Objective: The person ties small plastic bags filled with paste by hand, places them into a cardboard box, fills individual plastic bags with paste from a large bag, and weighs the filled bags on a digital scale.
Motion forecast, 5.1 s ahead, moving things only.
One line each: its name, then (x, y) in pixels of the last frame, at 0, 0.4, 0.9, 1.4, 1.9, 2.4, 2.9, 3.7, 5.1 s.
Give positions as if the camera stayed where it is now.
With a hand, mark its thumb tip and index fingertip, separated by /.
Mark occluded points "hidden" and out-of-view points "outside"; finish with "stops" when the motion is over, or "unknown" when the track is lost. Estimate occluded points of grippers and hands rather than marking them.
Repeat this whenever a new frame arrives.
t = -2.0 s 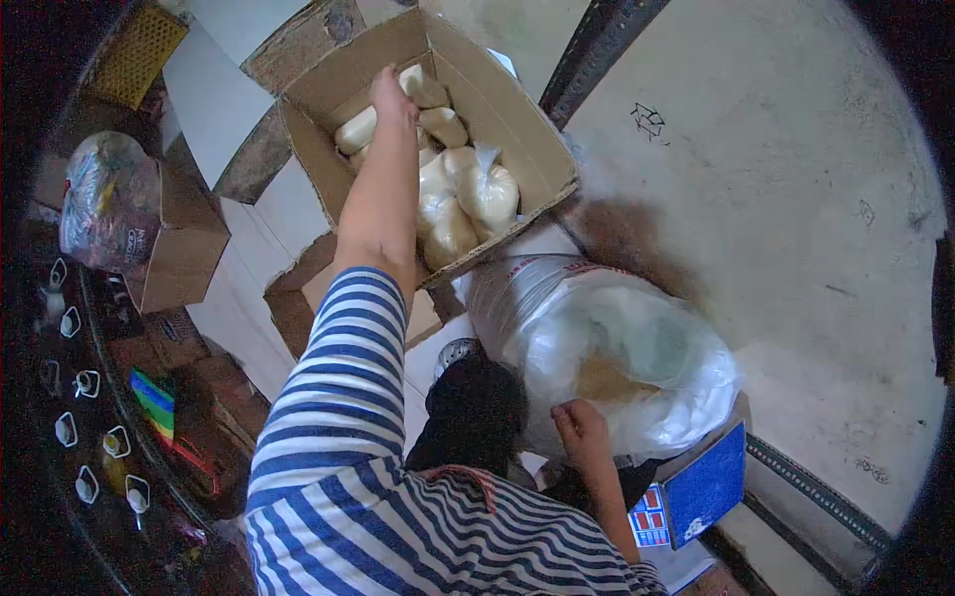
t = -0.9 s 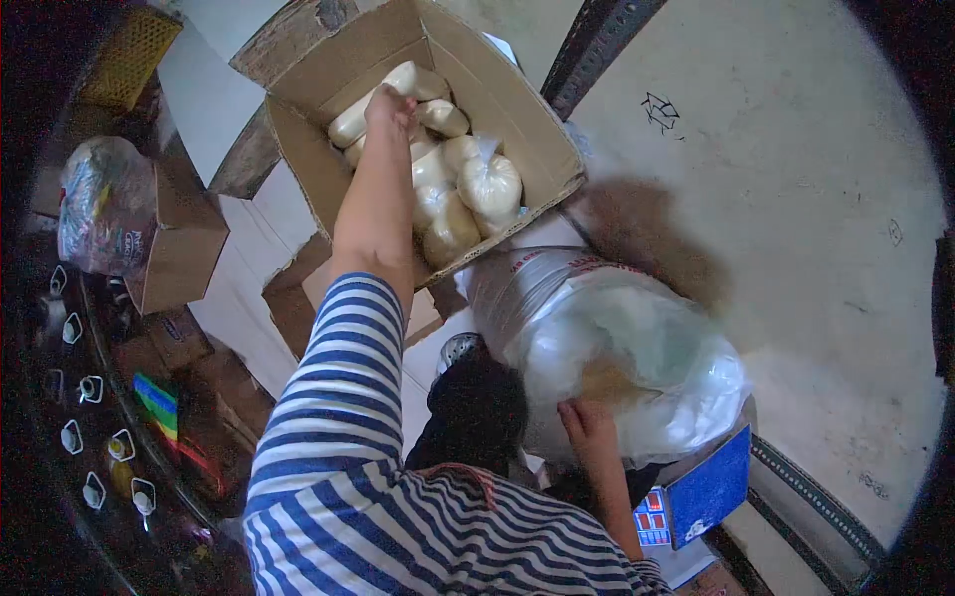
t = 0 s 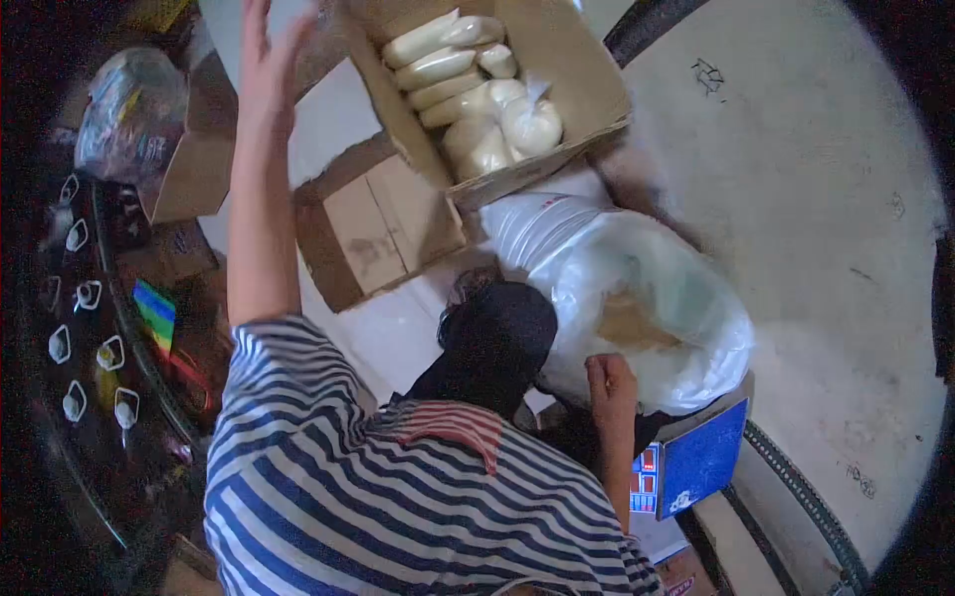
shallow empty cardboard box: (376, 223) (377, 224) (387, 271) (372, 284) stops
left hand: (317, 24)/(296, 0) (401, 303)/(395, 277) (430, 310)/(430, 291) (478, 398)/(484, 348) (542, 439)/(559, 401) (440, 282)/(449, 251) (489, 458)/(495, 447) (494, 457)/(500, 444) (496, 464)/(504, 454)
right hand: (591, 362)/(595, 363) (566, 415)/(573, 404) (551, 462)/(558, 450) (573, 492)/(594, 477) (651, 506)/(668, 504) (562, 537)/(573, 534) (529, 510)/(531, 506) (565, 515)/(582, 515) (551, 524)/(558, 521)

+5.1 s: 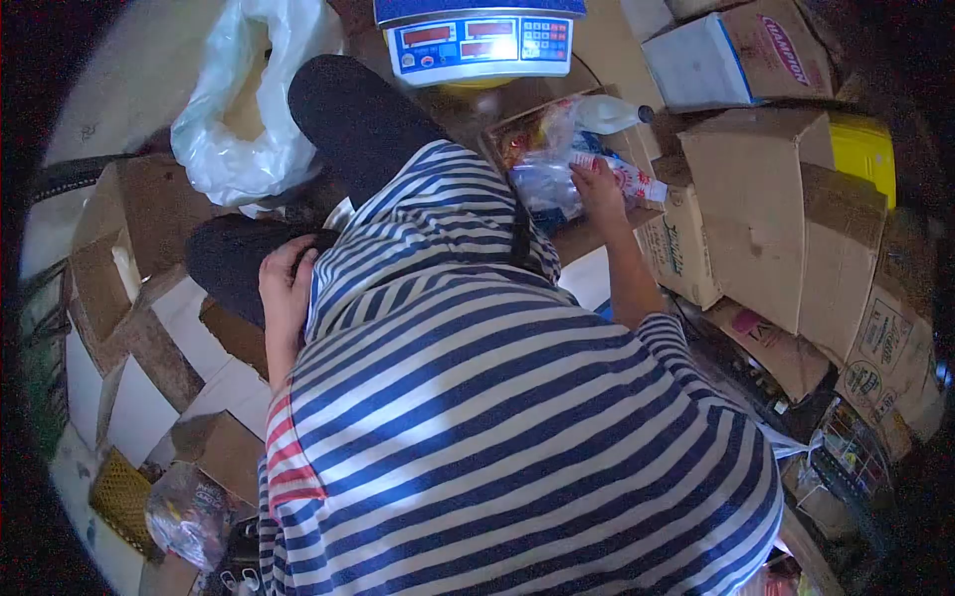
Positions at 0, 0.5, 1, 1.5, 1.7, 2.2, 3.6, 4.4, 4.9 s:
long clear plastic bag: (549, 179) (521, 84) (260, 56) (224, 82) (230, 79) (189, 186) (154, 215) (153, 209) (152, 205)
scoop with dark handle: hidden (256, 71) (256, 71) hidden hidden hidden hidden (251, 49) (226, 93)
left hand: (310, 252)/(308, 240) (401, 189)/(405, 105) (217, 149)/(258, 109) (191, 145)/(208, 119) (189, 144)/(204, 125) (186, 177)/(180, 185) (149, 241)/(150, 227) (146, 232)/(145, 218) (147, 231)/(144, 214)
right hand: (576, 175)/(580, 164) (538, 2)/(516, 12) outside (261, 3)/outside outside (174, 194)/(182, 173) (265, 91)/(260, 83) (256, 48)/(256, 32) (243, 85)/(244, 72)

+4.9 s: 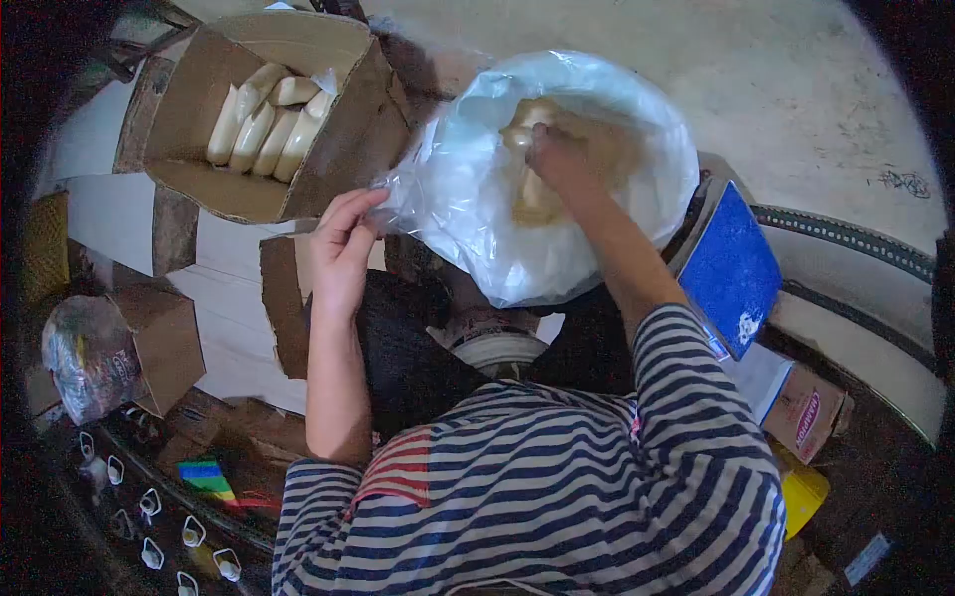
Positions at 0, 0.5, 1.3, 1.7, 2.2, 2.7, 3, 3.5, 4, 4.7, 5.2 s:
long clear plastic bag: (406, 204) (412, 201) (435, 210) (480, 248) (546, 185) (574, 189) (591, 166) (562, 171) (511, 114) (481, 105) (532, 123)
scoop with dark handle: (525, 137) (520, 131) (533, 202) (557, 170) (609, 144) (619, 173) (641, 137) (709, 133) (576, 121) (538, 191) (528, 205)
left hand: (370, 222)/(382, 196) (375, 224)/(388, 197) (399, 226)/(417, 192) (440, 247)/(470, 212) (523, 192)/(531, 171) (561, 187)/(585, 142) (569, 153)/(587, 116) (545, 144)/(550, 102) (481, 109)/(504, 62) (451, 116)/(474, 68) (502, 119)/(538, 80)
right hand: (544, 153)/(552, 136) (551, 113)/(553, 94) (497, 193)/(494, 169) (572, 193)/(577, 162) (639, 195)/(648, 143) (645, 210)/(653, 171) (647, 156)/(653, 155) (717, 149)/(716, 141) (559, 129)/(566, 122) (540, 201)/(532, 174) (532, 228)/(519, 200)

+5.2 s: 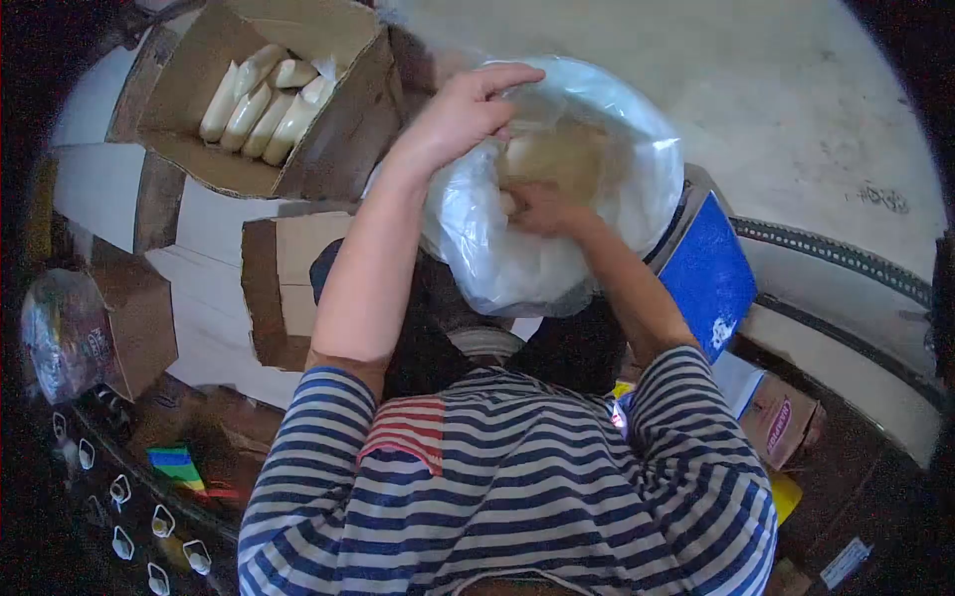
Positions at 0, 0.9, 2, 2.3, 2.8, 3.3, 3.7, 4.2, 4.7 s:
long clear plastic bag: (531, 119) (572, 140) (531, 112) (533, 100) (538, 117) (553, 158) (573, 151) (556, 147) (535, 107)
scoop with dark handle: (515, 201) (622, 124) (595, 142) (538, 180) (522, 198) (616, 141) (625, 125) (632, 150) (515, 181)
left hand: (503, 113)/(541, 80) (560, 138)/(581, 96) (513, 94)/(526, 56) (509, 97)/(523, 59) (520, 103)/(542, 66) (537, 130)/(557, 86) (560, 138)/(575, 94) (535, 115)/(549, 75) (512, 93)/(527, 56)
right hand: (518, 223)/(506, 196) (660, 143)/(663, 122) (570, 137)/(574, 124) (518, 173)/(517, 162) (524, 219)/(516, 194) (652, 180)/(655, 140) (661, 117)/(659, 103) (632, 160)/(628, 149) (511, 190)/(510, 161)

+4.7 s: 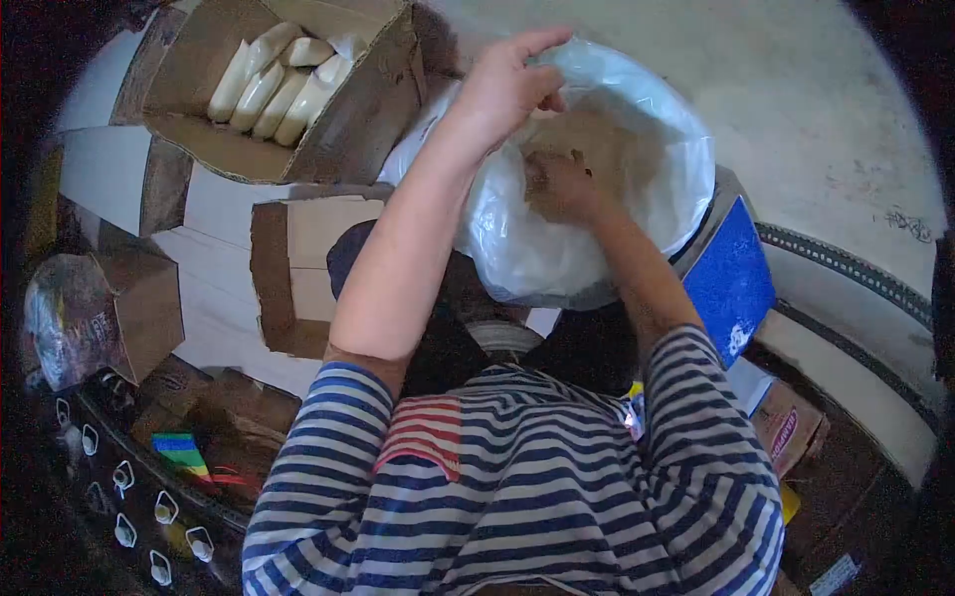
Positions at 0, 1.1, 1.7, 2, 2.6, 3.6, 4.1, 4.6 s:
long clear plastic bag: (575, 98) (596, 137) (569, 128) (588, 164) (676, 178) (741, 285) (733, 278) (739, 291)
scoop with dark handle: (540, 171) (725, 142) (592, 196) (592, 196) (592, 196) hidden hidden hidden
left hand: (551, 82)/(568, 43) (588, 125)/(606, 78) (583, 122)/(594, 76) (636, 129)/(602, 92) (833, 239)/(786, 157) (442, 290)/(436, 272) stops
right hand: (537, 182)/(537, 151) (740, 167)/(741, 114) (630, 142)/(620, 128) (682, 191)/(672, 169) (837, 288)/(834, 256) (773, 347)/(768, 342) (748, 356)/(753, 348) (743, 366)/(755, 359)

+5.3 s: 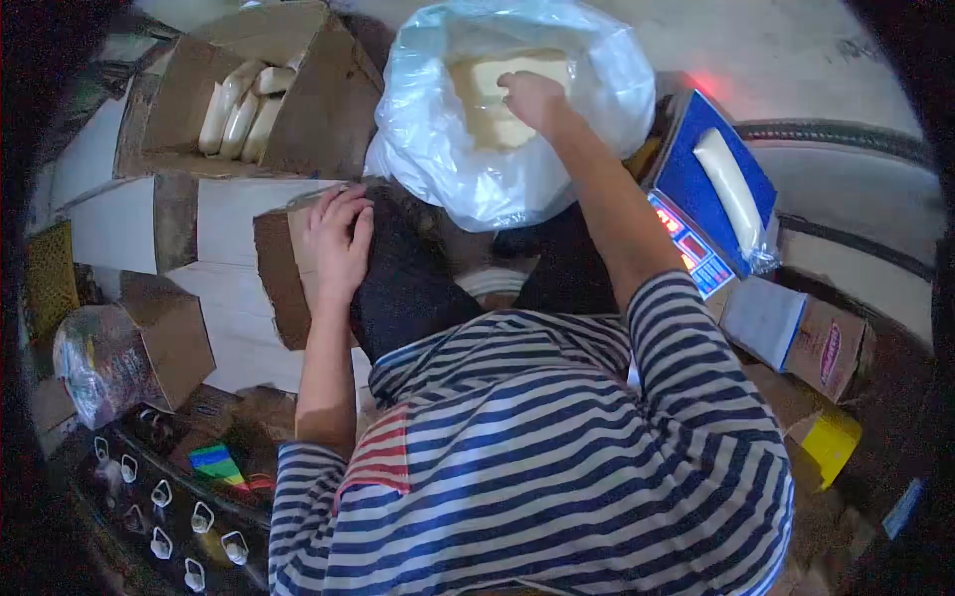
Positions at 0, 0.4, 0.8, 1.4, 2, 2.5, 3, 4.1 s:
scoop with dark handle: (503, 85) (464, 91) (515, 133) (482, 138) (526, 85) (574, 104) (746, 202) (762, 258)
left hand: (367, 210)/(366, 202) (364, 205)/(369, 197) (358, 206)/(362, 196) (357, 206)/(361, 196) (363, 214)/(363, 202) (372, 218)/(369, 204) (371, 221)/(370, 207) (390, 206)/(386, 194)
right hand: (505, 96)/(500, 82) (462, 94)/(465, 87) (500, 126)/(513, 107) (491, 154)/(478, 134) (548, 105)/(565, 80) (575, 147)/(605, 113) (743, 238)/(757, 215) (762, 274)/(779, 263)

